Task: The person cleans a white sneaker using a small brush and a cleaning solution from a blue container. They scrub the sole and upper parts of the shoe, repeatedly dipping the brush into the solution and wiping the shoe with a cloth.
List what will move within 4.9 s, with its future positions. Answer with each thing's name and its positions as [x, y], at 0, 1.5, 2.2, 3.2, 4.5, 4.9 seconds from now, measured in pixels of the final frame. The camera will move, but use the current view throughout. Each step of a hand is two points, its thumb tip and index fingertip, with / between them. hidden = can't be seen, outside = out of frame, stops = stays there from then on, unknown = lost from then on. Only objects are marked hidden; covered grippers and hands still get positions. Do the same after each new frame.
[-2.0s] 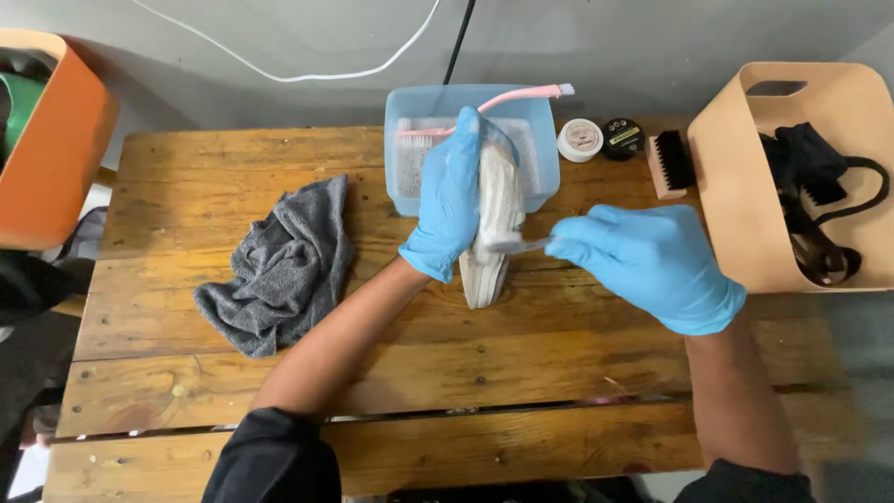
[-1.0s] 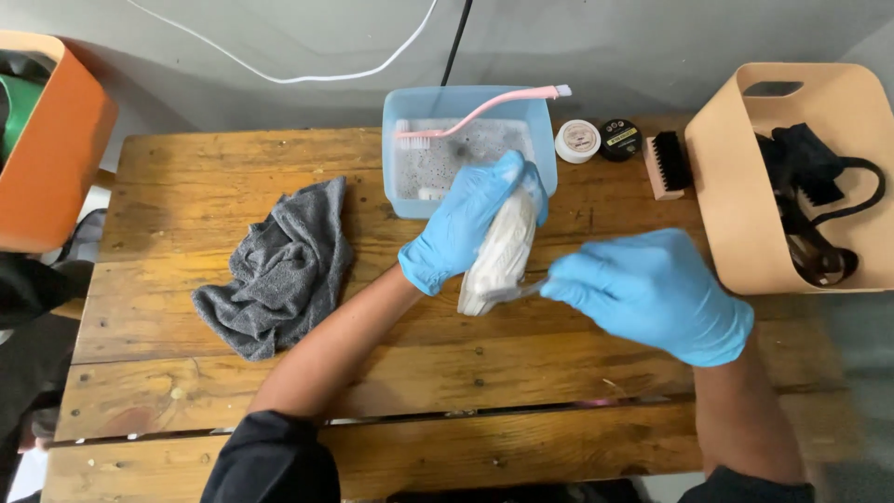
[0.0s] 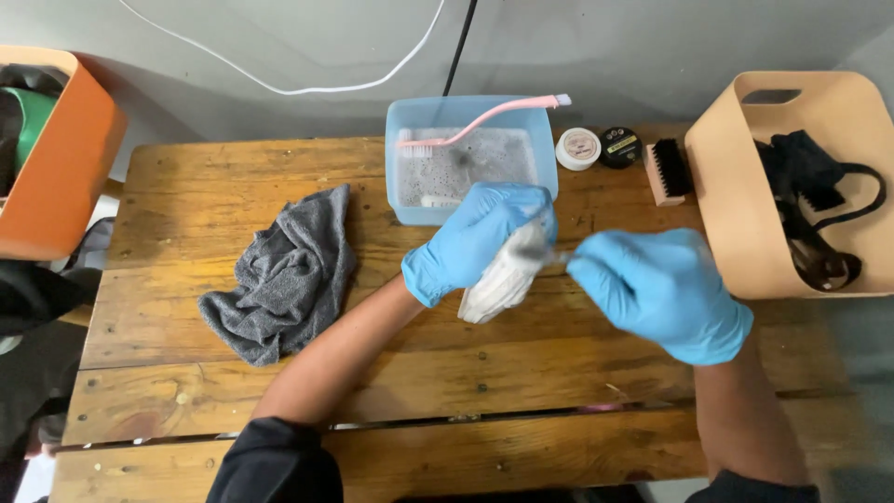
white sneaker: [506, 271] [477, 256] [505, 251] [493, 253] [489, 237] [488, 233]
small clear-handled brush: [553, 256] [581, 195] [572, 218] [541, 282] [611, 201] [607, 200]
left hand: [541, 197]/[527, 241] [493, 230]/[514, 172] [515, 171]/[516, 204] [524, 143]/[517, 206] [507, 210]/[527, 146] [459, 203]/[530, 149]
right hand: [576, 264]/[592, 265] [603, 217]/[606, 219] [594, 225]/[592, 211] [563, 276]/[580, 278] [637, 204]/[644, 209] [632, 205]/[641, 212]

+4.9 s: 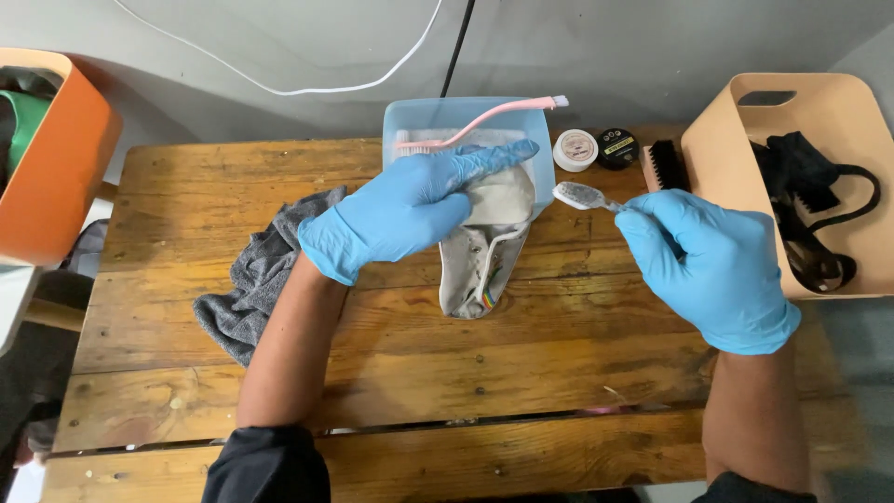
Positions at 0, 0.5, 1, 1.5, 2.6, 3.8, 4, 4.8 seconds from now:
white sneaker: [485, 235] [485, 243] [496, 244] [501, 250] [477, 302] [463, 332] stops
small clear-handled brush: [603, 203] [597, 203] [588, 196] [567, 212] [686, 169] [537, 177] [524, 240] [521, 286]
left hand: [456, 205]/[527, 150] [504, 223]/[526, 151] [535, 257]/[530, 207] [542, 281]/[516, 217] [541, 230]/[519, 211] [482, 299]/[479, 237] [489, 297]/[478, 234] [499, 300]/[479, 235]
right hand: [629, 208]/[638, 214] [624, 207]/[633, 216] [617, 214]/[631, 247] [593, 223]/[597, 237] [739, 208]/[726, 187] [555, 196]/[554, 183] [547, 253]/[539, 242] [550, 281]/[555, 299]

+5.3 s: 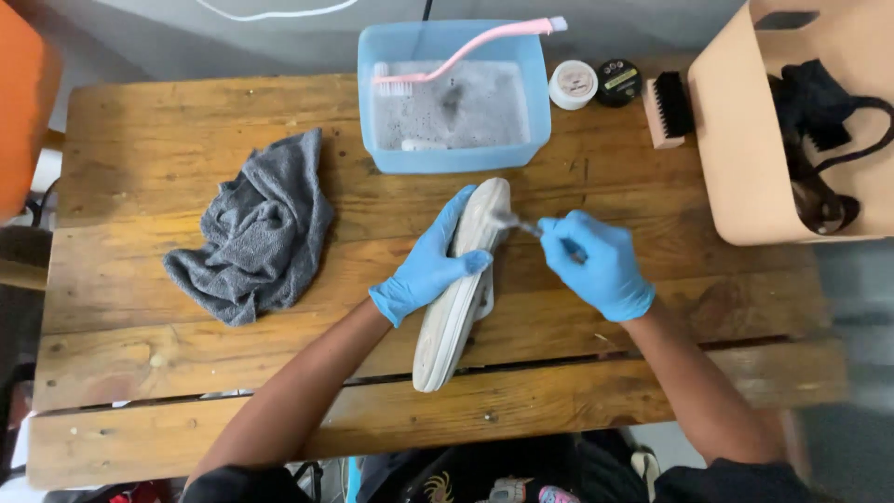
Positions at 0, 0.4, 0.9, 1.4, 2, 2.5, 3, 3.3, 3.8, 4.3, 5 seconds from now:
small clear-handled brush: [525, 226] [527, 201] [525, 204] [521, 227] [520, 216] [512, 233] [539, 210] [538, 201] [539, 201] [526, 220] [525, 221]
left hand: [494, 253]/[474, 185] [505, 263]/[480, 188] [490, 253]/[474, 183] [489, 253]/[469, 183] [491, 246]/[471, 177] [494, 248]/[471, 180] [500, 250]/[471, 180] [503, 252]/[473, 184] [495, 254]/[476, 182] [493, 275]/[477, 183] [487, 291]/[472, 187]
right hand: [549, 228]/[554, 242] [560, 199]/[562, 219] [549, 204]/[555, 224] [552, 226]/[549, 239] [550, 216]/[551, 233] [535, 227]/[539, 242] [568, 214]/[577, 229] [571, 206]/[570, 220] [571, 204]/[569, 216] [554, 221]/[552, 234] [555, 220]/[560, 233]

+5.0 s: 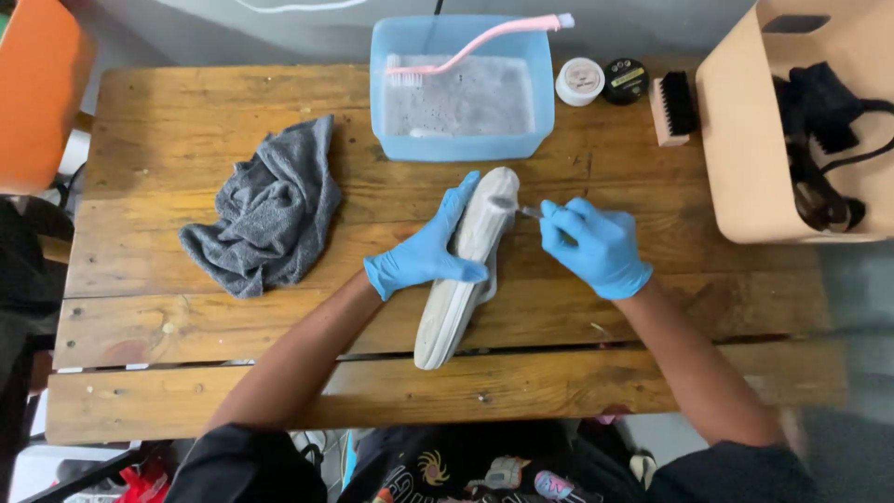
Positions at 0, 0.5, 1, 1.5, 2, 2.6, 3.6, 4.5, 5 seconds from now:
white sneaker: [467, 263] [461, 272] [464, 274] [462, 271] [464, 269] [460, 269] [498, 204] [486, 199] [474, 191]
small clear-handled brush: [524, 210] [519, 198] [526, 198] [529, 185] [528, 200] [514, 215] [623, 104] [539, 152] [557, 107]
left hand: [485, 277]/[475, 177] [484, 262]/[468, 169] [486, 267]/[473, 173] [486, 263]/[468, 171] [488, 266]/[472, 170] [481, 265]/[473, 170] [507, 257]/[489, 102] [533, 172]/[557, 119] [526, 185]/[540, 101]
right hand: [553, 209]/[556, 222] [554, 198]/[547, 210] [559, 200]/[556, 217] [560, 186]/[558, 202] [567, 193]/[556, 206] [533, 220]/[539, 234] [639, 133]/[623, 125] [554, 167]/[554, 185] [575, 137]/[574, 159]

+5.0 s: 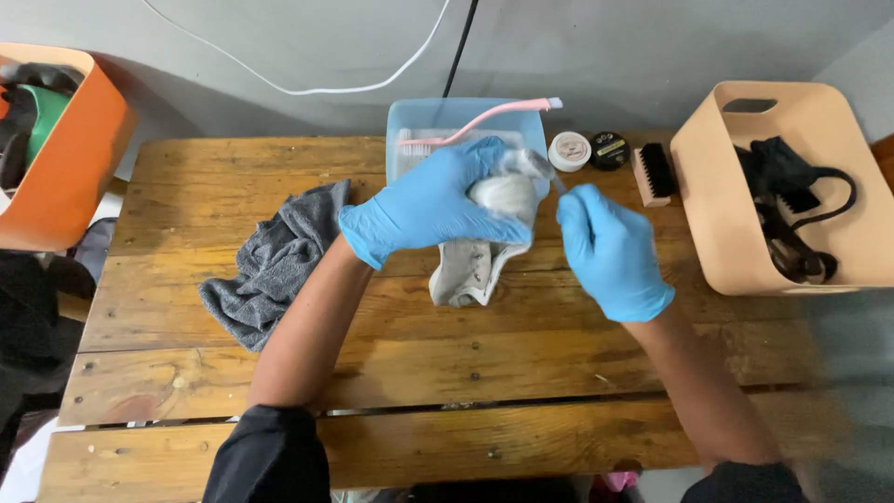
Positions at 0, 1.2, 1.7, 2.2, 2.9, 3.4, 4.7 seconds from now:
white sneaker: [483, 247] [492, 253] [483, 247] [477, 235] [477, 232] [505, 273] [492, 252]
small clear-handled brush: [552, 176] [552, 236] [551, 217] [534, 232] [533, 231] [580, 227] [562, 230]
left hand: [530, 242]/[538, 172] [548, 151]/[563, 172] [560, 144]/[531, 202] [545, 109]/[513, 177] [541, 105]/[515, 171] [592, 160]/[543, 234] [543, 129]/[566, 211]
right hand: [569, 201]/[569, 219] [578, 230]/[573, 239] [583, 206]/[585, 228] [552, 236]/[551, 227] [549, 231]/[558, 225] [604, 230]/[607, 226] [576, 237]/[585, 238]

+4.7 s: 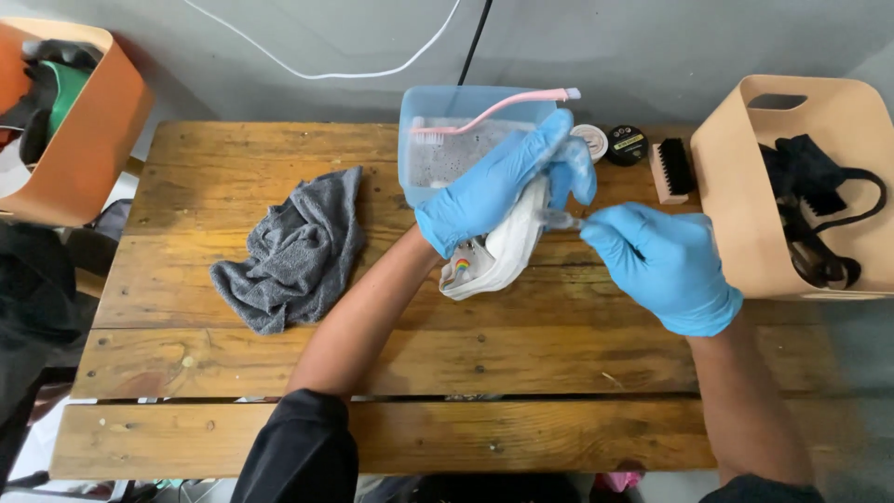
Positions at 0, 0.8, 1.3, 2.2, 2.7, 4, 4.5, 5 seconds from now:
white sneaker: [503, 240] [512, 231] [498, 240] [515, 238] [518, 225] [541, 224] [519, 211] [505, 202]
small clear-handled brush: [576, 222] [640, 155] [609, 184] [579, 204] [579, 203] [596, 211] [555, 232] [536, 233]
left hand: [561, 114]/[582, 202] [553, 186]/[545, 188] [540, 133]/[522, 172] [549, 249]/[596, 161] [565, 247]/[572, 169] [575, 253]/[569, 171] [540, 271]/[529, 126] [533, 248]/[509, 109]
right hand: [591, 229]/[599, 231] [659, 180]/[644, 196] [626, 202]/[626, 213] [597, 209]/[613, 221] [600, 205]/[604, 215] [616, 215]/[638, 225] [579, 224]/[601, 241] [553, 224]/[586, 240]

